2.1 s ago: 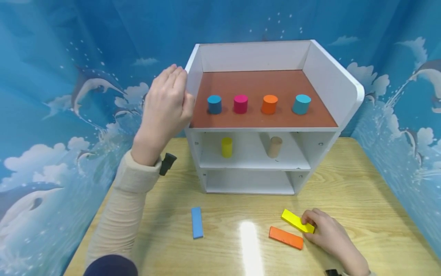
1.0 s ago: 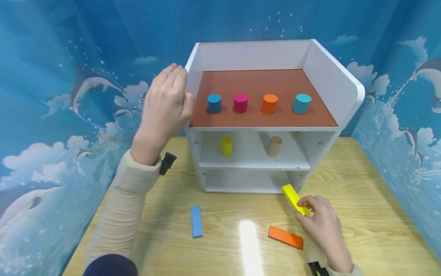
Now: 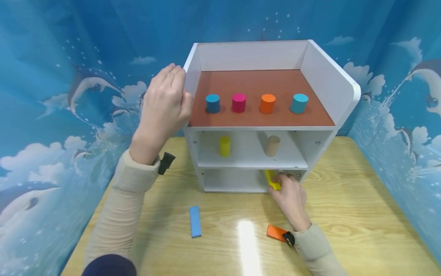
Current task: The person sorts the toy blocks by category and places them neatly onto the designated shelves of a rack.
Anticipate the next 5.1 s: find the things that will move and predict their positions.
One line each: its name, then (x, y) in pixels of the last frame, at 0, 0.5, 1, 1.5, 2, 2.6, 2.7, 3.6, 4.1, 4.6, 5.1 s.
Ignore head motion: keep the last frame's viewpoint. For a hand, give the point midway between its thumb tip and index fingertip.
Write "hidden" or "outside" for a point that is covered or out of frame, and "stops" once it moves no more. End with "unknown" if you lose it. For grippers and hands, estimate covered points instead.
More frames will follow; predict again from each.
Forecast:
right hand: (272, 184) (270, 179) (268, 179) (267, 182) (266, 182) (268, 188) (271, 191) (292, 237) (292, 247) (290, 244) (283, 240)

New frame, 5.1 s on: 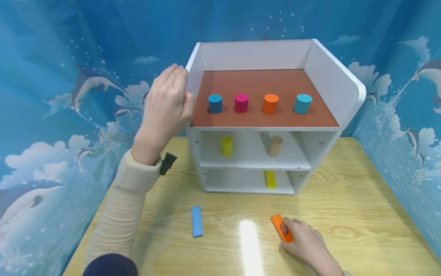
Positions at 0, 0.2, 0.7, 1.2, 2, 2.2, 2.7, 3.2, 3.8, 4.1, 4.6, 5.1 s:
orange flat rectangular block: (281, 228) (280, 226) (273, 210) (261, 186) (247, 176) stops
right hand: (285, 241) (283, 238) (275, 221) (262, 196) (245, 182) (245, 181) (244, 181) (243, 179) (244, 179) (244, 181) (245, 181) (243, 185)

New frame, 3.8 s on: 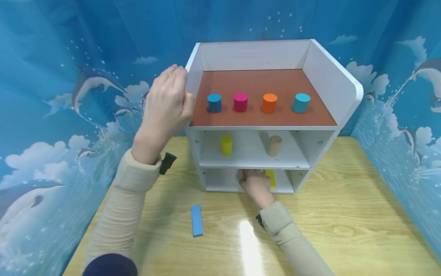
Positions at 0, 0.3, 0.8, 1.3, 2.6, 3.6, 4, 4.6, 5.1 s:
blue flat rectangular block: (197, 221) (197, 221) (197, 221) (197, 221) (197, 221) (198, 207) (198, 207) (198, 214) (209, 201)
right hand: (243, 178) (244, 181) (244, 180) (242, 185) (198, 215) (194, 222) (194, 223) (199, 220) (210, 208)

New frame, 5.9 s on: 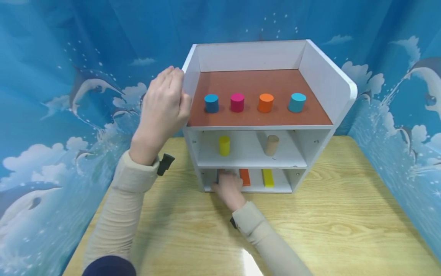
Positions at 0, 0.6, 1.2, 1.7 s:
right hand: (216, 181) (216, 174) (216, 171) unknown

